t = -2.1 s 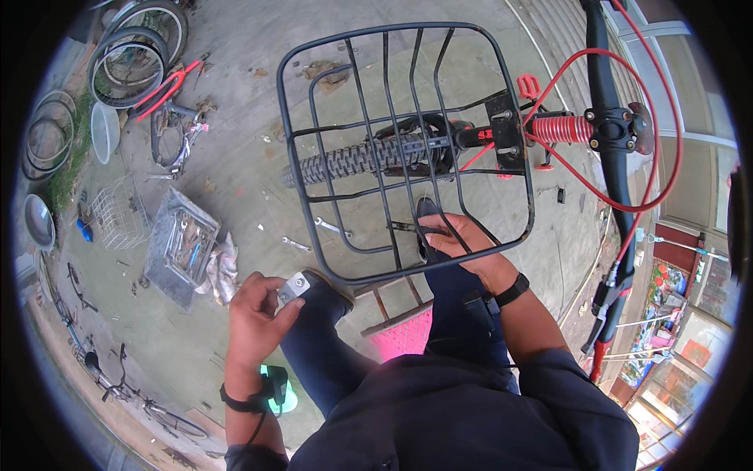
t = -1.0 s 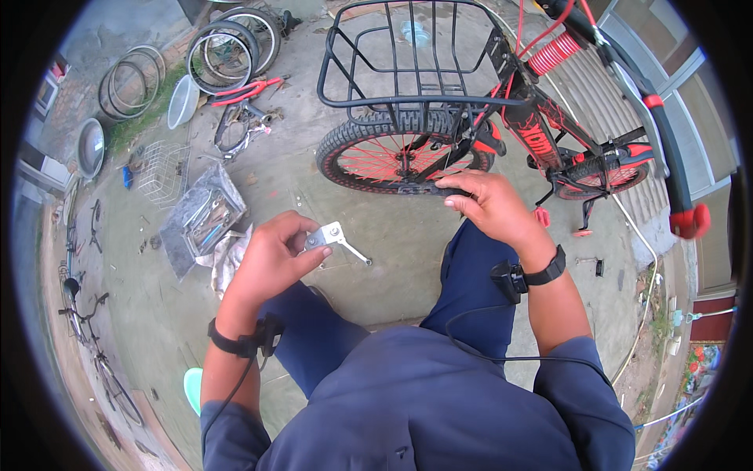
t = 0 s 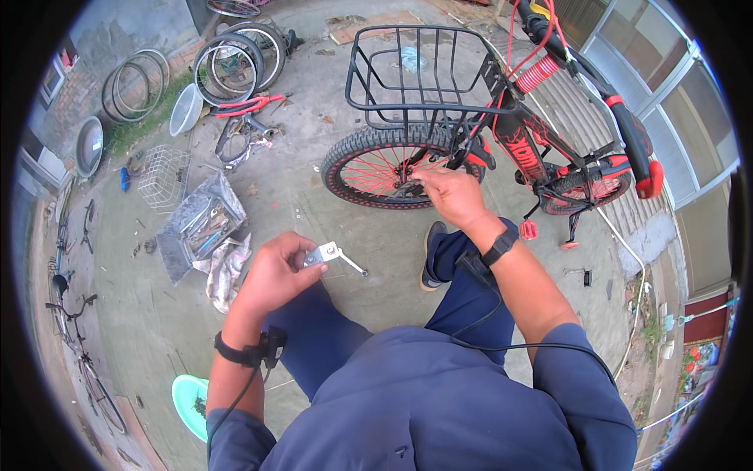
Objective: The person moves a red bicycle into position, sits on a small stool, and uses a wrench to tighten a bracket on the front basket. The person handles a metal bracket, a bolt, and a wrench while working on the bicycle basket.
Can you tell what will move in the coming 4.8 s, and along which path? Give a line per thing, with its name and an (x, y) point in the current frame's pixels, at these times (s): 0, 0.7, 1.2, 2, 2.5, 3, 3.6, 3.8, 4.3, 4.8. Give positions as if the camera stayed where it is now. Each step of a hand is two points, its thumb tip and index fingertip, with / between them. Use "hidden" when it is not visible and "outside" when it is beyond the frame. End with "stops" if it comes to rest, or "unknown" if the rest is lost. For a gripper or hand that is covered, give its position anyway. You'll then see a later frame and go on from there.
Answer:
silver metal plate with bolts: (321, 254) (319, 253) (313, 253) (311, 250) (313, 255) (318, 255) (321, 255) (315, 250) (289, 194) (320, 146)
black slotted metal bracket: (419, 172) (409, 182) (416, 176) (413, 151) (422, 126) (423, 122) (436, 112) stops
left hand: (322, 269)/(311, 253) (321, 267)/(312, 253) (315, 267)/(306, 251) (313, 265)/(304, 252) (314, 268)/(304, 256) (319, 269)/(312, 256) (323, 268)/(313, 256) (318, 263)/(308, 251) (291, 209)/(282, 197) (318, 158)/(310, 150)
right hand: (429, 184)/(414, 176) (423, 175)/(427, 171) (420, 172)/(427, 171) (431, 142)/(419, 140) (430, 125)/(423, 120) (430, 123)/(425, 117) (453, 114)/(443, 109) stops

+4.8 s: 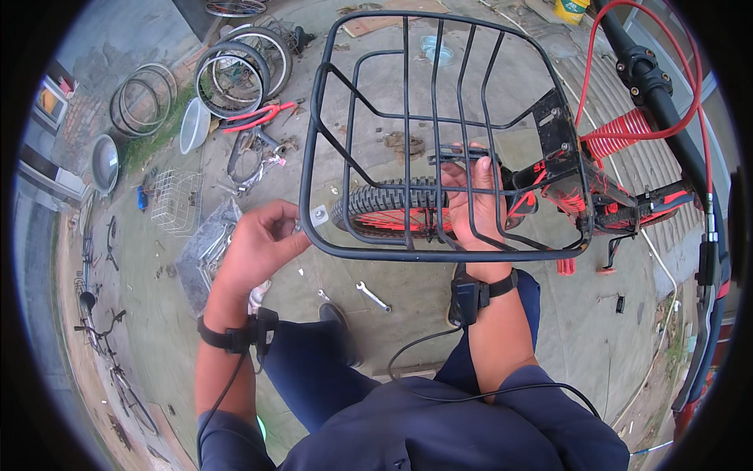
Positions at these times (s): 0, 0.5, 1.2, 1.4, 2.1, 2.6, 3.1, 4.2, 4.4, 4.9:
silver metal plate with bolts: (312, 219) (279, 113) (323, 59) (321, 57) (321, 56) (327, 51) (326, 49) (322, 63) (324, 61) (454, 120)
black slotted metal bracket: (459, 155) (463, 162) (462, 174) (461, 177) (462, 175) (466, 175) (469, 173) (469, 184) (468, 183) (460, 181)
left hand: (309, 237)/(301, 223) (278, 138)/(270, 125) (325, 69)/(316, 81) (320, 67)/(318, 79) (319, 59)/(319, 78) (324, 55)/(321, 73) (324, 52)/(321, 70) (320, 70)/(314, 79) (324, 72)/(316, 75) (452, 139)/(424, 121)
right hand: (488, 159)/(471, 145) (487, 164)/(472, 151) (483, 176)/(466, 162) (483, 179)/(467, 165) (486, 177)/(473, 161) (483, 179)/(477, 160) (488, 180)/(485, 156) (500, 179)/(480, 163) (494, 181)/(481, 162) (492, 179)/(474, 159)

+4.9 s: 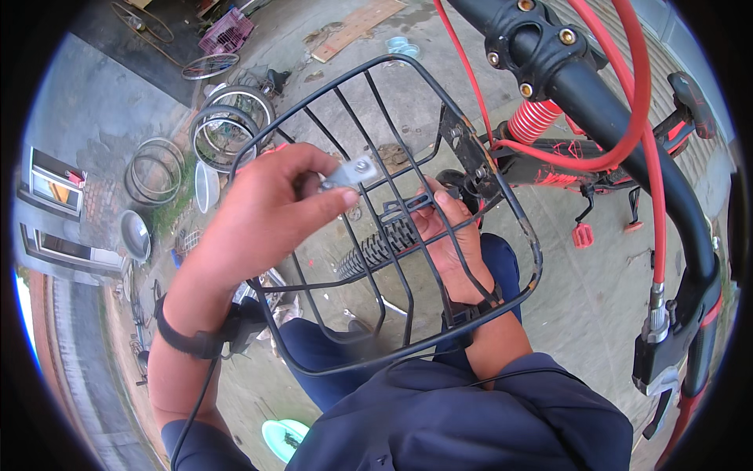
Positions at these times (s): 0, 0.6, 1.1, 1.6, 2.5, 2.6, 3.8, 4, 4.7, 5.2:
silver metal plate with bolts: (349, 174) (389, 205) (378, 198) (378, 181) (408, 201) (406, 196) (401, 204) stops
black slotted metal bracket: (409, 205) (417, 202) (407, 206) (405, 208) (429, 199) stops
left hand: (347, 197)/(326, 184) (386, 224)/(367, 199) (370, 215)/(354, 189) (373, 206)/(350, 179) (403, 218)/(382, 201) (401, 215)/(381, 199) (397, 224)/(378, 206) (398, 226)/(377, 206) (391, 217)/(373, 211) (387, 215)/(375, 210)

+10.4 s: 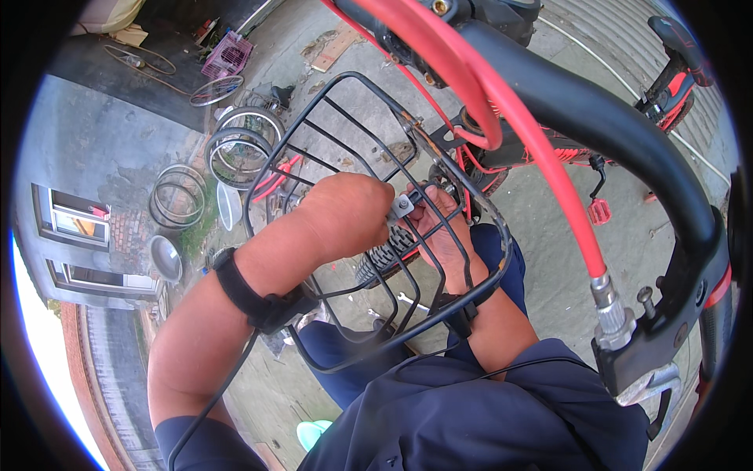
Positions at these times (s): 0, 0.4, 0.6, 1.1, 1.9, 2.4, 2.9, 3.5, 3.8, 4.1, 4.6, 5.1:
left hand: (371, 228)/(368, 212) (379, 225)/(366, 216) (380, 221)/(364, 217) (382, 224)/(365, 217) (381, 226)/(369, 213) (389, 221)/(380, 206) (384, 220)/(377, 209) (379, 213)/(372, 205) (379, 213)/(372, 206) (378, 212)/(373, 204) (375, 211)/(371, 201) (382, 217)/(365, 206)

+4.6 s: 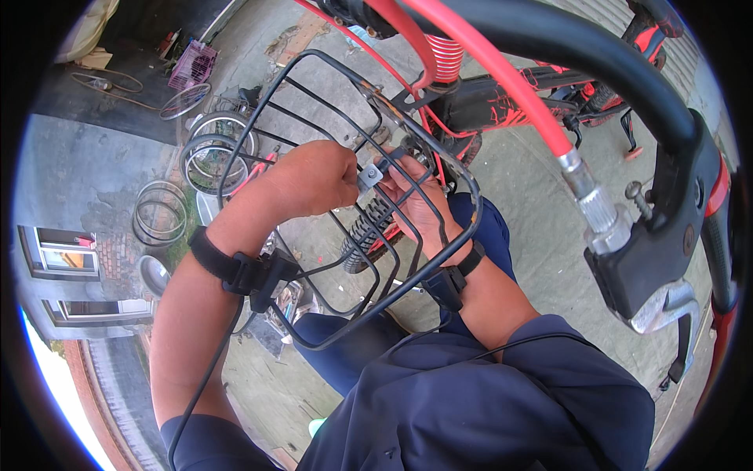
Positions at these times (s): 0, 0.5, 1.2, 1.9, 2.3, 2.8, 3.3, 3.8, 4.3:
silver metal plate with bolts: (367, 178) (369, 182) (383, 185) (400, 180) (401, 181) (405, 182) (403, 185) stops
black slotted metal bracket: (384, 166) (387, 169) (401, 165) (416, 162) stops
left hand: (347, 192)/(342, 184) (354, 197)/(336, 188) (210, 265)/(213, 256) (383, 224)/(389, 223) (381, 198)/(392, 195) (384, 199)/(399, 183) (378, 203)/(397, 184) (374, 206)/(393, 194) (376, 208)/(394, 195)
right hand: (396, 167)/(384, 151) (402, 165)/(387, 152) (414, 166)/(398, 149) (428, 161)/(412, 145) (429, 163)/(411, 148) (432, 162)/(415, 147) (433, 164)/(415, 149) (433, 165)/(415, 151) (427, 175)/(411, 152)

